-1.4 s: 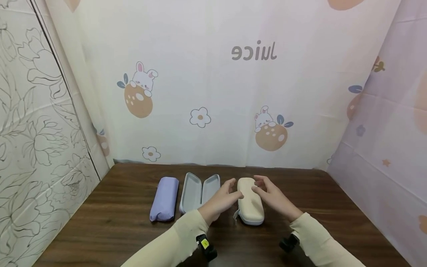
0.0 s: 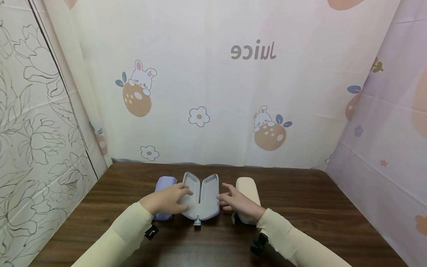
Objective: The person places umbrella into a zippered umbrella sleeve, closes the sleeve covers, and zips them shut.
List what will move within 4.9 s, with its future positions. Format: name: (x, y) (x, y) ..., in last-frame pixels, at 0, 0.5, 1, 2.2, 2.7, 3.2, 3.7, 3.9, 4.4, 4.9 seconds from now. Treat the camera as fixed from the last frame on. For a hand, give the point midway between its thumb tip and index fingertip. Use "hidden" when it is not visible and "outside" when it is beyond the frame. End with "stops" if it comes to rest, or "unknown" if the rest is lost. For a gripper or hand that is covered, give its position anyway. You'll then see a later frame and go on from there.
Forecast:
folded purple umbrella: (163, 198) (163, 198) (163, 198) (163, 198) (163, 198) (163, 198) (163, 198) (163, 198) (165, 190) (179, 194)
left hand: (196, 202) (193, 210) (192, 218) (194, 211) (174, 187) (173, 188) (173, 188) (172, 189) (174, 180) (191, 184)
right hand: (226, 191) (223, 194) (218, 190) (211, 189) stops

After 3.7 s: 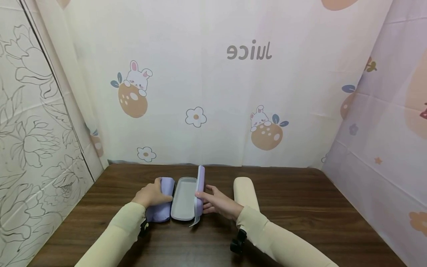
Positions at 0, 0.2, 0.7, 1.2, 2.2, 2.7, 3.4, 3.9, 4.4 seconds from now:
folded purple umbrella: (160, 200) (160, 199) (162, 191) (177, 195) (184, 197) (182, 198) hidden hidden hidden
left hand: (171, 189) (169, 190) (172, 181) (188, 185) (195, 187) (189, 187) (186, 187) (183, 193) (185, 194)
right hand: (208, 190) (208, 190) (208, 190) (207, 190) (206, 190) (202, 188) (195, 198) stops

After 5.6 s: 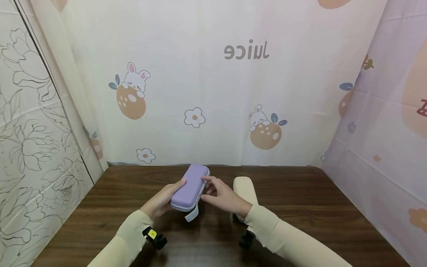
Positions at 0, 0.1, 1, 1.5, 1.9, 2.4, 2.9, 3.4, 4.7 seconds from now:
purple zippered umbrella case: (191, 188) (191, 188) (201, 197) (207, 191) (212, 185) (216, 181) (216, 180) (213, 181) (208, 179)
left hand: (193, 185) (194, 186) (206, 192) (208, 179) (216, 191) (217, 181) stops
right hand: (207, 188) (210, 188) (215, 192) (221, 187) (226, 180) (228, 178) (230, 179) (220, 182) (216, 182)

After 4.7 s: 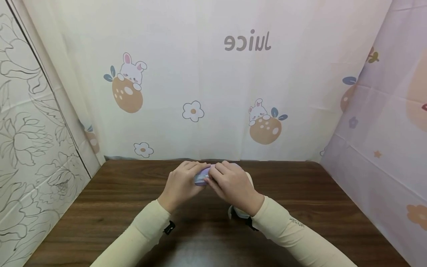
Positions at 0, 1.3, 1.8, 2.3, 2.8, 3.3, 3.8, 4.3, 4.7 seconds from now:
right hand: (215, 179) (225, 179) (228, 179) (234, 178) (239, 179) (241, 177) (245, 175) stops

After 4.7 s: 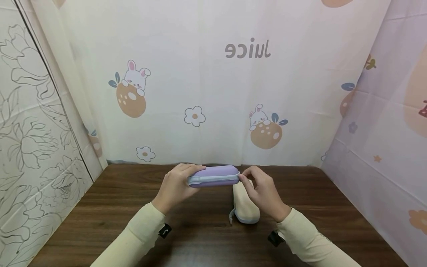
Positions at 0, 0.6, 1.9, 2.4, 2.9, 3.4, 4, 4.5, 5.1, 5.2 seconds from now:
left hand: (209, 178) (210, 178) (212, 179) (213, 179) (213, 177) (217, 178) (222, 179) stops
right hand: (248, 179) (248, 178) (240, 179) (240, 178) (240, 181) (232, 182) (226, 182) (220, 181) (217, 187) (215, 185)

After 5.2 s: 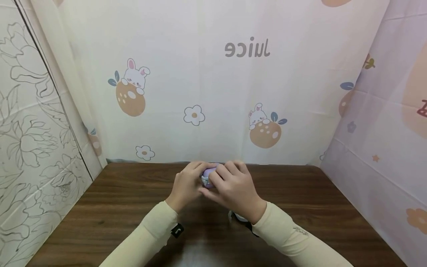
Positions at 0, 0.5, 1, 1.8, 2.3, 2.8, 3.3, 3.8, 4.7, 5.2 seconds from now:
left hand: (220, 176) (218, 175) (218, 175) (214, 172) (213, 173) (214, 172) (212, 170) (215, 171) stops
right hand: (215, 184) (217, 181) (221, 184) (229, 181) (231, 180) (232, 179) (233, 177) (234, 178) (233, 177) (227, 176)

